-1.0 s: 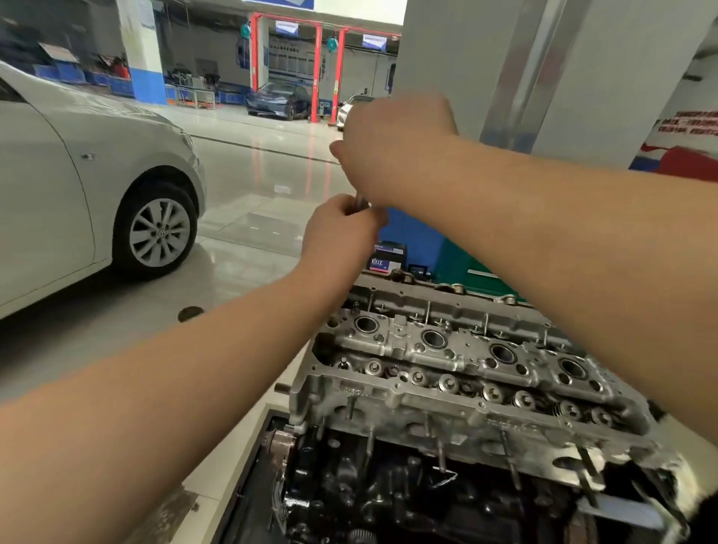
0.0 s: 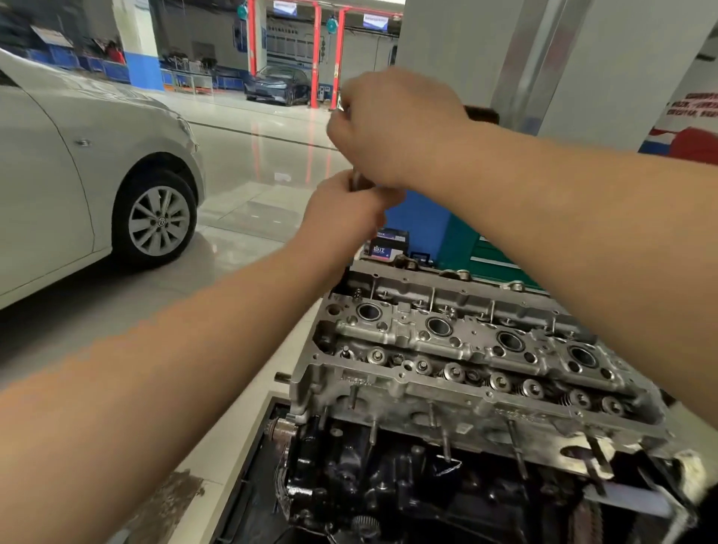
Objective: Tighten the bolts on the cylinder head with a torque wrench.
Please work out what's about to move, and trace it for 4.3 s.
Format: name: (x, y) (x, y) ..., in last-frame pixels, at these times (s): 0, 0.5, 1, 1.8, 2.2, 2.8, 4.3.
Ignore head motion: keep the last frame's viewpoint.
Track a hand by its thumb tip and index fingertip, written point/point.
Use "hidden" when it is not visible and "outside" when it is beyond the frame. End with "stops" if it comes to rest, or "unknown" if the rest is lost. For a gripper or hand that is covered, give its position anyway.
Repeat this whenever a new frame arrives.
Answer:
ratchet wrench with red and black handle: (417, 111) (445, 114) (454, 136) (484, 123) (489, 128) (466, 130) outside
chrome extension bar with socket bit: (351, 207) (346, 209) (354, 215) (349, 214) (350, 216) (345, 213) outside
left hand: (393, 198)/(381, 199) (381, 187)/(367, 207) (385, 147)/(374, 155) (449, 79)/(407, 143) (454, 87)/(405, 148) (364, 222)/(360, 238) outside
right hand: (339, 103)/(363, 125) (348, 103)/(352, 108) (426, 127)/(436, 147) (433, 118)/(459, 138) (428, 113)/(466, 146) (401, 143)/(344, 86) outside

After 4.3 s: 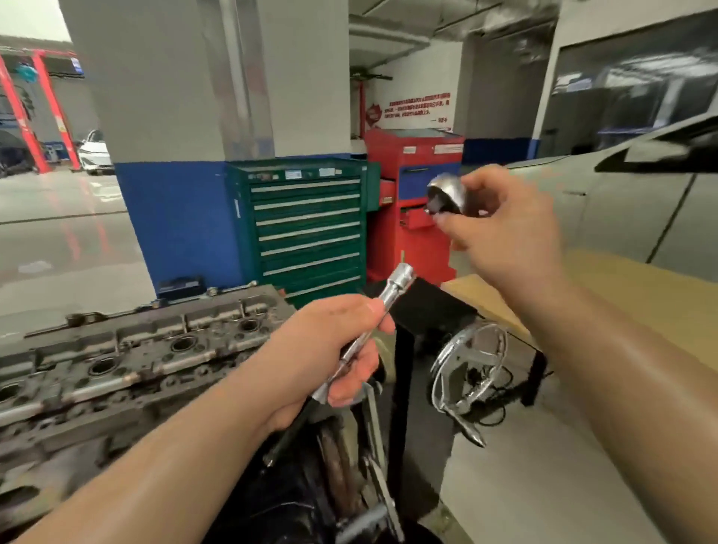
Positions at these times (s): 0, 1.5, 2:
ratchet wrench with red and black handle: (469, 200) outside outside
chrome extension bar with socket bit: (353, 349) (665, 355) (687, 374)
left hand: (377, 301)/(385, 329) (673, 409)/(657, 382) outside/(702, 373)
right hand: (437, 215)/(446, 196) (686, 366)/(666, 351) outside/(708, 356)

